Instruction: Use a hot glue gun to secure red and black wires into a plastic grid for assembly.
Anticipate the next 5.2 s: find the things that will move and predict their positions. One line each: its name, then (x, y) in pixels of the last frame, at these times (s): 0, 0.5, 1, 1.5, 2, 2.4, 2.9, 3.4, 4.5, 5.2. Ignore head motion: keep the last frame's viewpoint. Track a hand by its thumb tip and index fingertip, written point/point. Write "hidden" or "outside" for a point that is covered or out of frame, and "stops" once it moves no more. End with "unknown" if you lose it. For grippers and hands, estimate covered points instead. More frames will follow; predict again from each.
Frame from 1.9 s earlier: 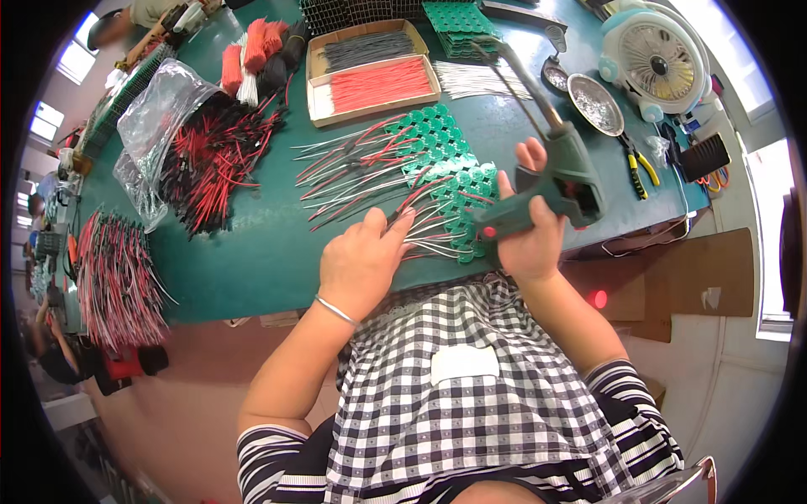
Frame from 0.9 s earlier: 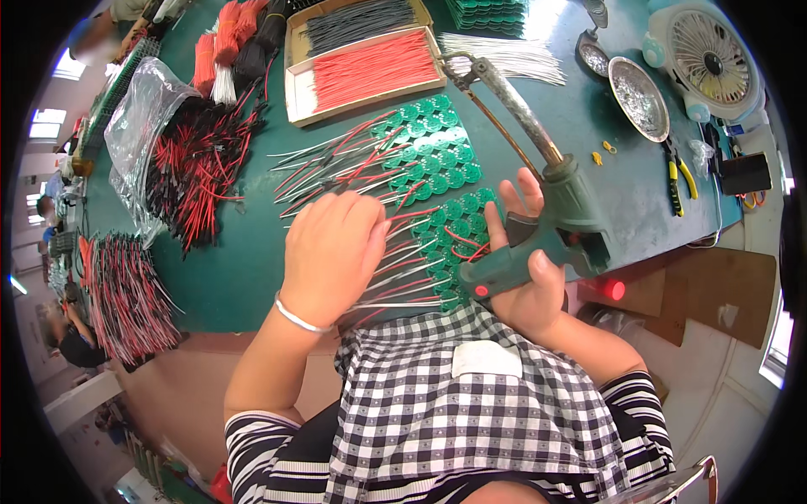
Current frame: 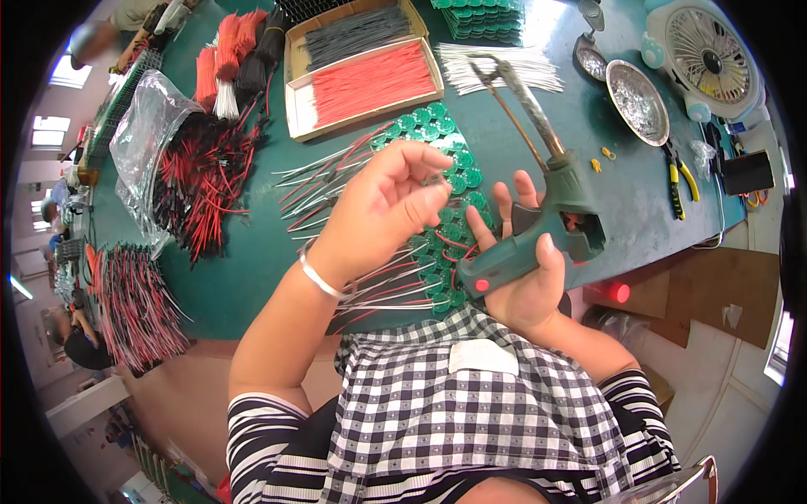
green soldering gun: (565, 197) (635, 208) (577, 178) (571, 175) (595, 184) (579, 79) (529, 111) (528, 110) (540, 110) (536, 108)
left hand: (438, 192)/(443, 158) (427, 181)/(451, 165) (411, 228)/(436, 209) (437, 215)/(433, 206) (475, 215)/(467, 202) (403, 187)/(388, 136) (361, 196)/(373, 161) (375, 196)/(386, 174) (357, 190)/(381, 178) (376, 218)/(398, 217)
right hand: (544, 236)/(540, 178) (609, 250)/(600, 191) (561, 209)/(548, 173) (557, 207)/(542, 172) (582, 214)/(571, 178) (568, 122)/(544, 84) (509, 151)/(506, 120) (512, 145)/(503, 118) (531, 142)/(515, 117) (528, 140)/(513, 115)

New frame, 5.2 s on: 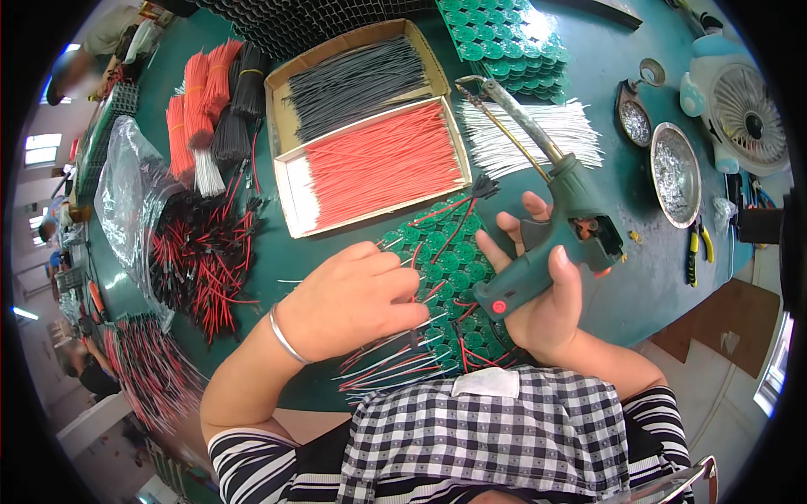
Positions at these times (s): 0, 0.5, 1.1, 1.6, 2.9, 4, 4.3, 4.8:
green soldering gun: (575, 195) (575, 196) (690, 203) (641, 219) (611, 245) (543, 294) stops
red and black connector wire: hidden hidden hidden (230, 242) hidden (386, 244) stops
left hand: (399, 315)/(421, 313) (466, 249)/(470, 241) (378, 184)/(388, 162) (220, 249)/(215, 242) (264, 269)/(255, 269) (378, 258)/(381, 245) stops
right hand: (564, 245)/(546, 193) (560, 244)/(550, 192) (674, 258)/(659, 192) (623, 284)/(603, 223) (610, 311)/(581, 247) (543, 331)/(522, 291) (533, 339)/(520, 310) (534, 333)/(521, 309)

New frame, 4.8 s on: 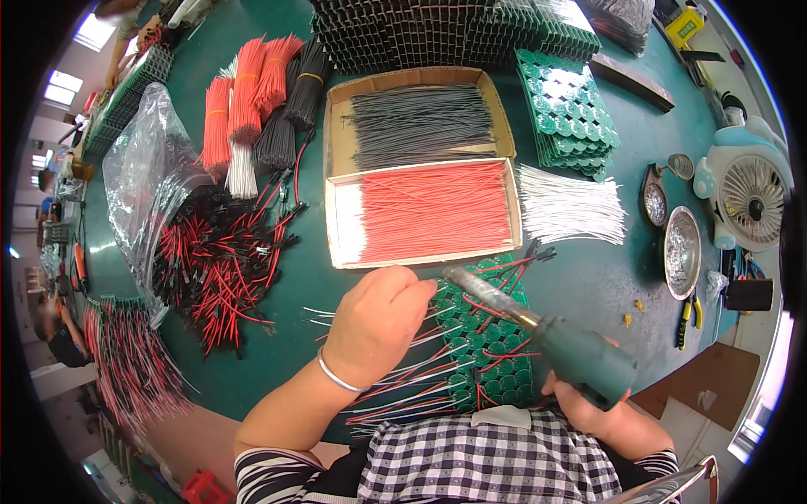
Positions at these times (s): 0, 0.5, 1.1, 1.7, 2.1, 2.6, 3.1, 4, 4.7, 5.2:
green soldering gun: (565, 345) (578, 345) (560, 345) (618, 332) (619, 331) (621, 316) (620, 317) (624, 313) (612, 363) (586, 367)
red and black connector wire: (431, 286) (432, 283) (433, 280) (416, 286) (405, 289) stops
red and black connector wire: hidden hidden hidden hidden hidden (274, 300) hidden hidden (435, 289) (440, 302)
left hand: (422, 297)/(430, 288) (422, 294)/(425, 289) (425, 295)/(427, 290) (431, 293)/(428, 284) (278, 245)/(280, 226) (243, 314)/(249, 303) (304, 310)/(319, 301) (301, 262)/(296, 261) (425, 308)/(431, 300) (427, 318)/(438, 312)
right hand: (550, 382)/(544, 361) (556, 384)/(550, 361) (546, 389)/(540, 364) (594, 379)/(585, 337) (599, 375)/(593, 334) (600, 363)/(590, 326) (599, 367)/(589, 327) (603, 360)/(591, 323) (589, 385)/(578, 368) (570, 397)/(558, 366)

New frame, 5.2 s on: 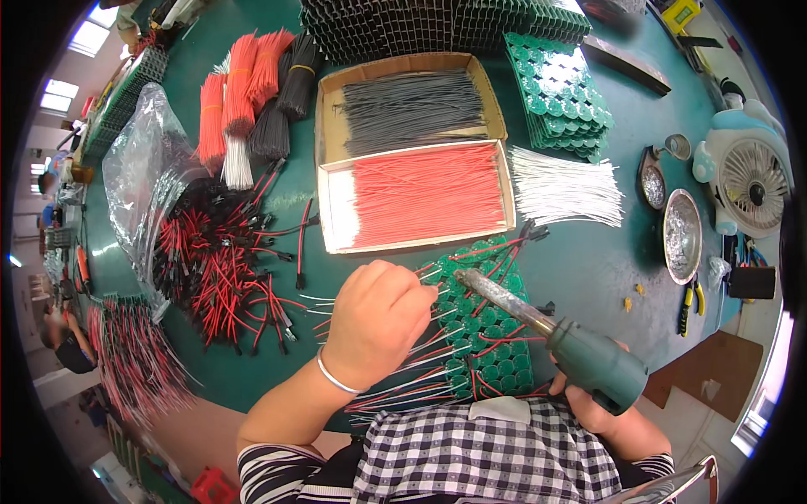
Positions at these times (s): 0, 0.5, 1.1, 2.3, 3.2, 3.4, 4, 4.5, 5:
green soldering gun: (583, 350) (571, 355) (581, 358) (604, 345) (565, 348) (601, 344) (615, 333) (610, 324) (610, 334)
red and black connector wire: (434, 286) (439, 289) (439, 289) hidden hidden hidden (408, 285) stops
red and black connector wire: (285, 231) (285, 231) (285, 231) (285, 231) (285, 231) (285, 231) (295, 230) (306, 271) (364, 318)
left hand: (420, 301)/(430, 295) (424, 303)/(431, 295) (426, 303)/(431, 295) (428, 293)/(426, 293) (430, 291)/(432, 292) (431, 291)/(431, 293) (305, 218)/(299, 211) (321, 301)/(317, 293) (364, 310)/(346, 242)
right hand: (566, 381)/(554, 350) (561, 382)/(548, 356) (553, 387)/(546, 375) (570, 386)/(565, 349) (567, 382)/(552, 356) (569, 384)/(562, 353) (592, 371)/(590, 329) (586, 368)/(582, 328) (581, 378)/(584, 332)

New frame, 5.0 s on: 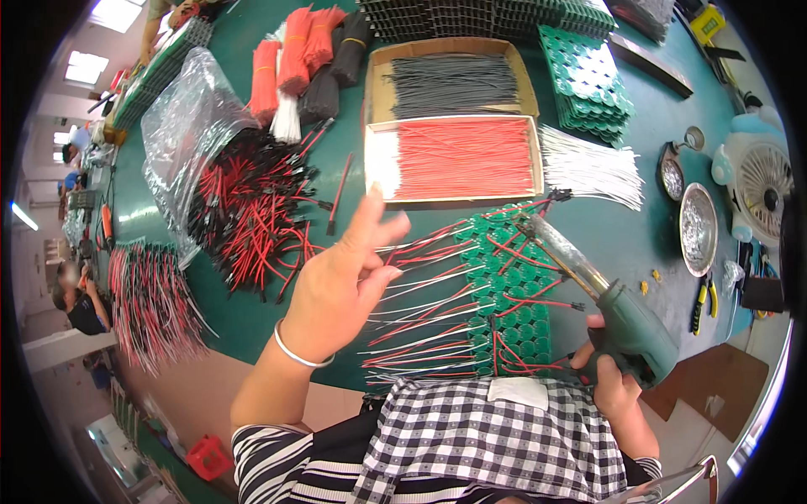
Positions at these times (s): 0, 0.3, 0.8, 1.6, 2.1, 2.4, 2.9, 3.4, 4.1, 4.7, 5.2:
green soldering gun: (625, 315) (608, 347) (588, 350) (599, 347) (584, 345) (583, 343) (603, 347) (640, 324) (614, 335) (593, 359) (583, 355)
red and black connector wire: (388, 261) (456, 274) (469, 272) hidden hidden hidden hidden hidden hidden hidden hidden
red and black connector wire: (340, 192) (340, 192) (340, 192) (340, 192) (340, 192) (340, 192) (340, 192) (346, 170) (448, 271) (473, 288) (475, 290)
left hand: (385, 269)/(376, 191) (438, 283)/(447, 271) (455, 285)/(464, 277) (453, 280)/(460, 276) (455, 278)/(462, 273) (458, 282)/(467, 272) (461, 282)/(468, 273) (392, 202)/(383, 203) (433, 267)/(428, 266) (462, 292)/(469, 289) (460, 292)/(469, 292)
right hand: (596, 359)/(600, 312) (583, 375)/(579, 357) (573, 377)/(564, 359) (580, 367)/(571, 345) (577, 370)/(567, 345) (573, 372)/(564, 351) (580, 374)/(570, 352) (610, 360)/(614, 321) (588, 371)/(586, 340) (584, 378)/(569, 360) (572, 380)/(566, 362)

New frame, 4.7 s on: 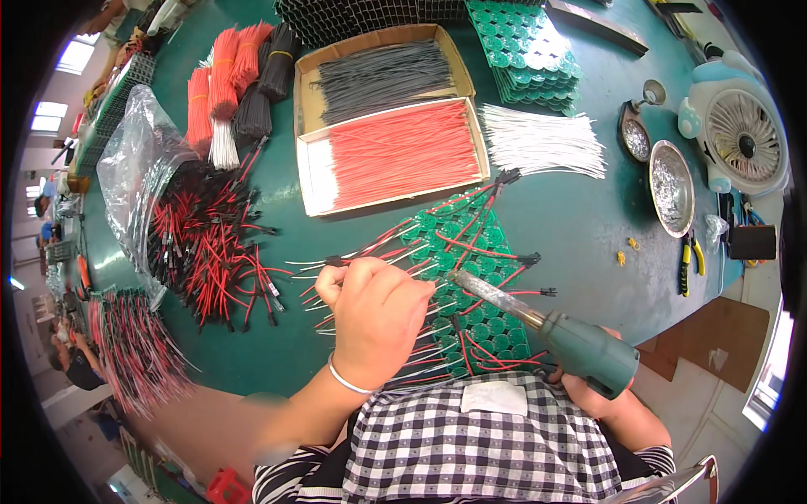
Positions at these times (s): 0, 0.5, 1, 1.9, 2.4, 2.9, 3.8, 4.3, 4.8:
green soldering gun: (575, 341) (564, 339) (579, 338) (587, 340) (577, 334) (567, 337) (724, 265) (714, 261) (687, 306)
red and black connector wire: (432, 287) (434, 289) hidden hidden hidden hidden (401, 293) stops
red and black connector wire: hidden hidden hidden hidden hidden hidden (289, 137) (286, 203) (281, 193)
right hand: (569, 363)/(549, 347) (556, 367)/(546, 349) (560, 367)/(550, 353) (560, 369)/(552, 349) (563, 375)/(555, 348) (565, 373)/(549, 347) (704, 290)/(701, 260) (690, 294)/(686, 263) (652, 346)/(653, 293)

